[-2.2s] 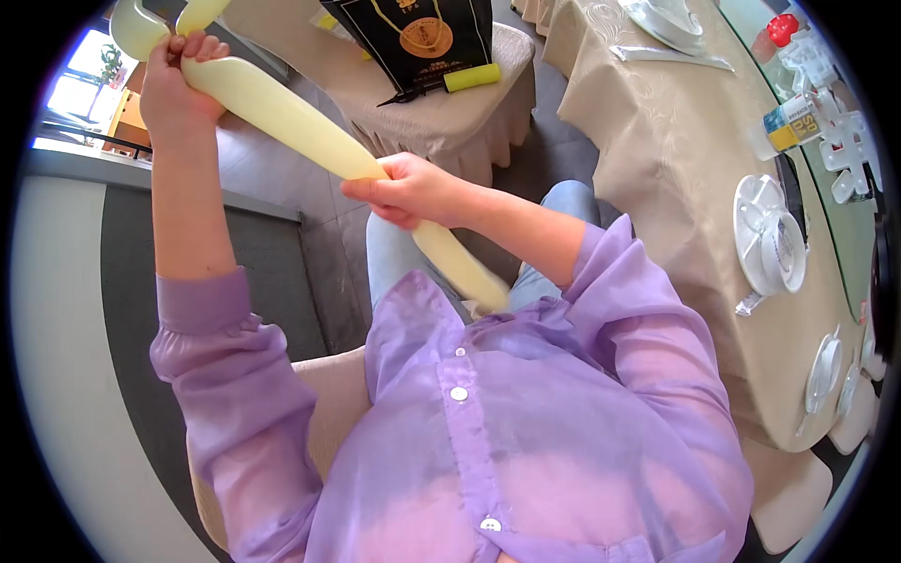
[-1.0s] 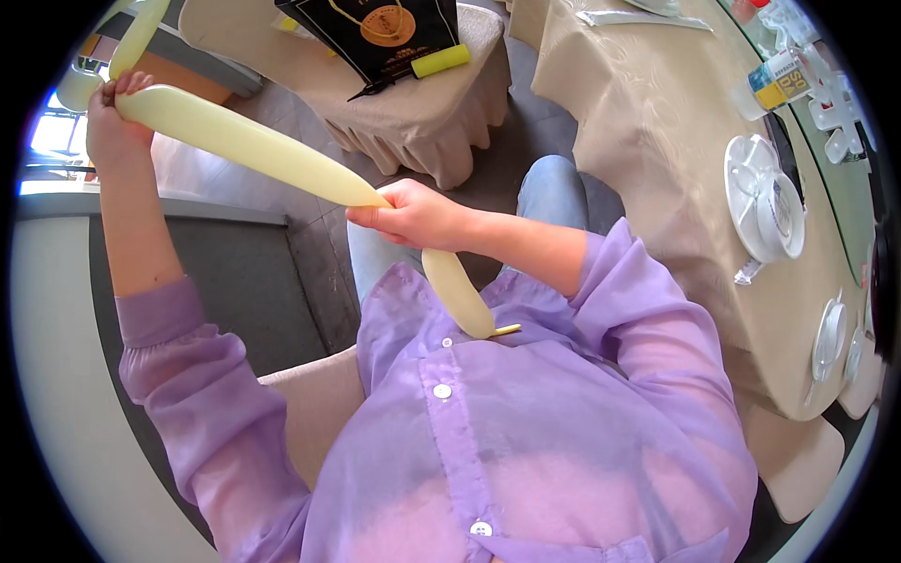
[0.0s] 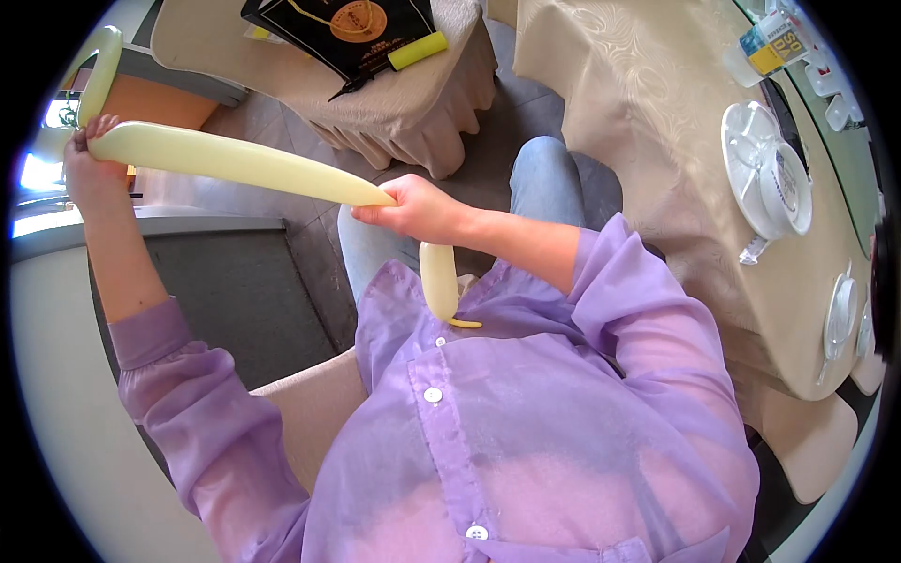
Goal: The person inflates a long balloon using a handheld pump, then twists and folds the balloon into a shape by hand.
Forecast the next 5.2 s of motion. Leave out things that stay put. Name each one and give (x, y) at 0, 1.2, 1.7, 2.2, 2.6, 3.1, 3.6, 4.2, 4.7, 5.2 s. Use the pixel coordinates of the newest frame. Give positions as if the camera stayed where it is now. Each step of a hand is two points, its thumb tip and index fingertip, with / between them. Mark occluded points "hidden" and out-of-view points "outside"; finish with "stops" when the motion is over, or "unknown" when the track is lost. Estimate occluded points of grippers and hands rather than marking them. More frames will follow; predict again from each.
long yellow balloon: (176, 149) (173, 159) (173, 167) (169, 157) (182, 187) (199, 120) (317, 142) (281, 245) (312, 263) (406, 362)
left hand: (83, 134)/(85, 141) (67, 157)/(79, 138) (72, 155)/(80, 143) (66, 165)/(75, 148) (127, 167)/(149, 152) (250, 247)/(277, 274) (430, 278)/(422, 297) (390, 219)/(400, 197) (458, 271)/(472, 292) (449, 294)/(466, 302)
right hand: (352, 219)/(369, 222) (384, 243)/(399, 252) (391, 257)/(401, 260) (387, 206)/(411, 228) (411, 232)/(415, 234) (337, 210)/(337, 231) (388, 239)/(384, 250) (414, 261)/(423, 255) (526, 260)/(527, 256) (530, 272)/(540, 272)

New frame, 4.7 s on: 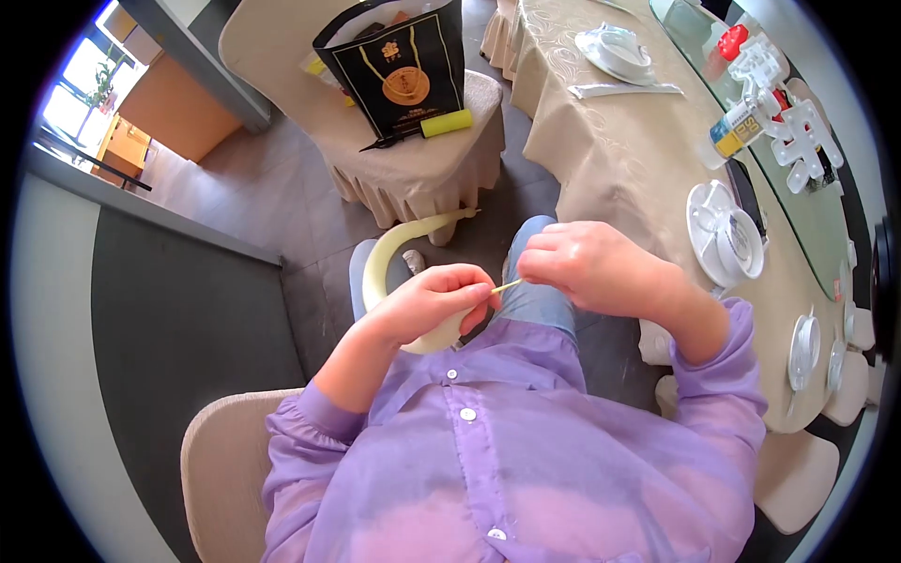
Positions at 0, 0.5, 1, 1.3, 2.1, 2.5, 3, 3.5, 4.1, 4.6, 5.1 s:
long yellow balloon: (376, 267) (448, 355) (445, 379) (470, 350) (456, 311) (447, 197) (448, 206) (453, 206) (437, 204) (470, 268) (418, 253)
left hand: (493, 292)/(498, 312) (489, 303)/(498, 313) (495, 354)/(504, 358) (479, 313)/(460, 280) (437, 255)/(440, 267) (427, 230)/(457, 199) (460, 249)/(462, 206) (429, 239)/(455, 211) (445, 246)/(449, 234) (400, 236)/(416, 223) (395, 258)/(387, 257)
right hand: (546, 283)/(548, 279) (551, 289)/(559, 286) (528, 274)/(519, 257) (482, 293)/(484, 288) (452, 246)/(453, 258) (470, 222)/(473, 214) (474, 213)/(476, 205) (474, 220)/(480, 214) (453, 247)/(460, 243) (432, 232)/(424, 234) (414, 239)/(423, 240)

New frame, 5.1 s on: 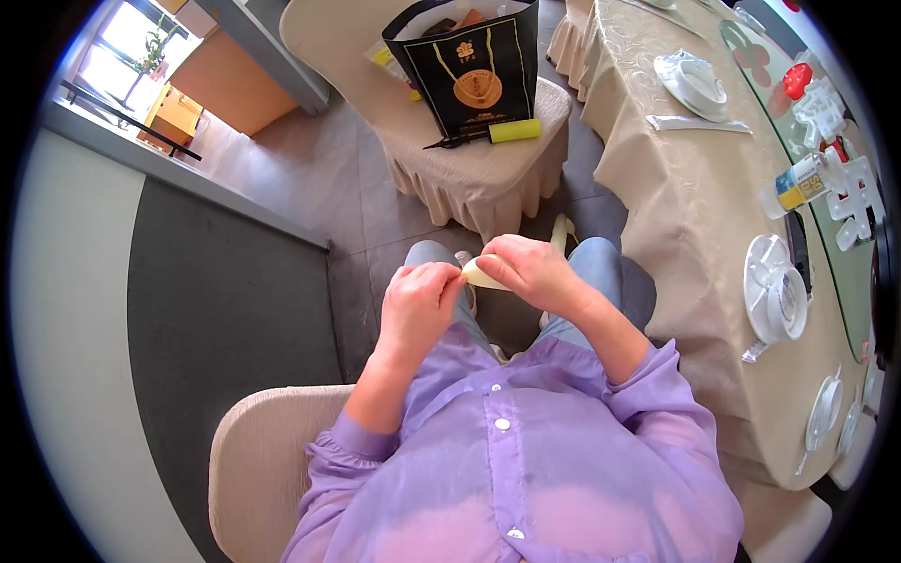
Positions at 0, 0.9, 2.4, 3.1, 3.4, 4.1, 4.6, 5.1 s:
long yellow balloon: (486, 274) (462, 249) (421, 120) (513, 46) (467, 68) (435, 158) (398, 146) (386, 139)
left hand: (462, 277)/(455, 275) (499, 290)/(489, 248) (338, 55)/(377, 49) (531, 194)/(520, 230) (481, 162)/(492, 204) (327, 40)/(357, 73) (284, 50)/(310, 72) (265, 41)/(284, 59)
right hand: (485, 261)/(491, 261) (467, 126)/(423, 152) (457, 186)/(477, 212) (472, 67)/(500, 128) (429, 79)/(434, 109) (458, 252)/(469, 266) (467, 274)/(480, 285) (475, 282)/(489, 292)

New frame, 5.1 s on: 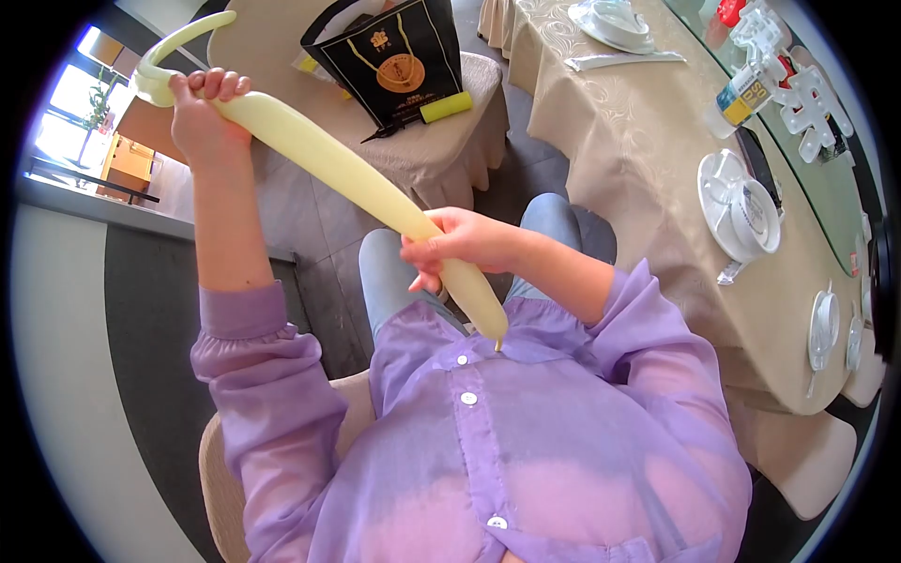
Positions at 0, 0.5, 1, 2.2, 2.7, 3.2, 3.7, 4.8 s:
long yellow balloon: (289, 131) (276, 132) (309, 211) (458, 163) (424, 168) (463, 205) (392, 273) (484, 177)
left hand: (180, 73)/(197, 84) (165, 81)/(181, 92) (248, 217)/(288, 212) (421, 174)/(412, 201) (387, 152)/(389, 169) (436, 220)/(437, 233) (433, 198)/(436, 217) (486, 220)/(489, 230)
right hand: (397, 246)/(416, 254) (408, 246)/(414, 248) (464, 176)/(499, 214) (532, 205)/(527, 132) (509, 233)/(534, 228) (574, 110)/(571, 132) (474, 207)/(475, 168) (468, 184)/(454, 179)

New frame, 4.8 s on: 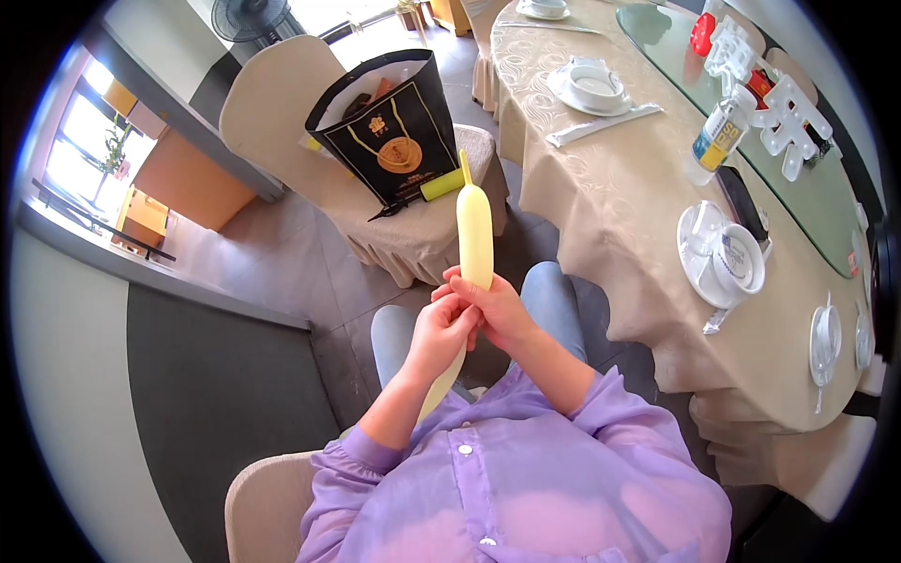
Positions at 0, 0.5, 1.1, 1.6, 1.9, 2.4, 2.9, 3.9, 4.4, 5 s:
long yellow balloon: (474, 267) (463, 335) (431, 291) (459, 297) (420, 269) (417, 268) (436, 264) (388, 270) (342, 299) (455, 254)
left hand: (478, 306)/(481, 314) (480, 346)/(478, 330) (447, 306)/(441, 293) (454, 353)/(440, 328) (422, 349)/(414, 328) (425, 332)/(415, 332) (408, 315)/(426, 330) (357, 288)/(375, 307) (358, 323)/(350, 312) (376, 311)/(372, 303)
right hand: (460, 276)/(448, 270) (494, 257)/(479, 261) (482, 293)/(473, 288) (475, 253)/(469, 245) (450, 219)/(441, 199) (387, 307)/(385, 314) (413, 272)/(399, 311) (393, 304)/(391, 298) (376, 268)/(348, 243) (380, 293)/(382, 285)

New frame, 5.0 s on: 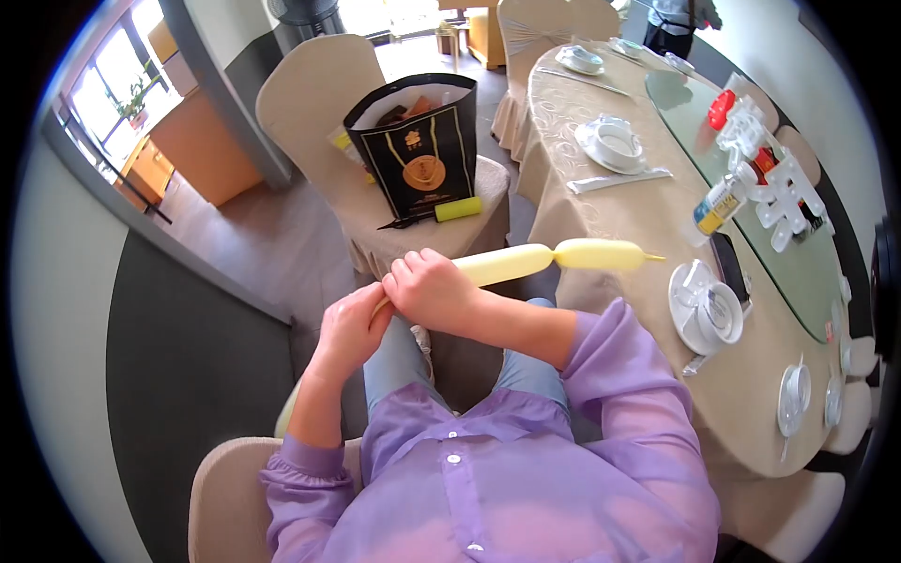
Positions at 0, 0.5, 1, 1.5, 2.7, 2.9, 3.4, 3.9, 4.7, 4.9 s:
long yellow balloon: (479, 270) (401, 273) (404, 254) (400, 242) (425, 283) (458, 269) (438, 252) (485, 276) (497, 270) (481, 309)
left hand: (395, 309)/(392, 301) (382, 273)/(388, 263) (367, 233)/(364, 232) (374, 218)/(371, 203) (431, 300)/(431, 266) (450, 288)/(448, 260) (432, 270)/(435, 255) (477, 297)/(480, 291) (487, 301)/(490, 311) (491, 317)/(487, 312)
right hand: (402, 293)/(405, 285) (396, 280)/(405, 287) (410, 233)/(399, 262) (430, 236)/(417, 267) (460, 311)/(456, 282) (472, 288)/(468, 250) (518, 244)/(538, 200) (519, 243)/(514, 221) (491, 269)/(477, 265) (511, 258)/(496, 251)

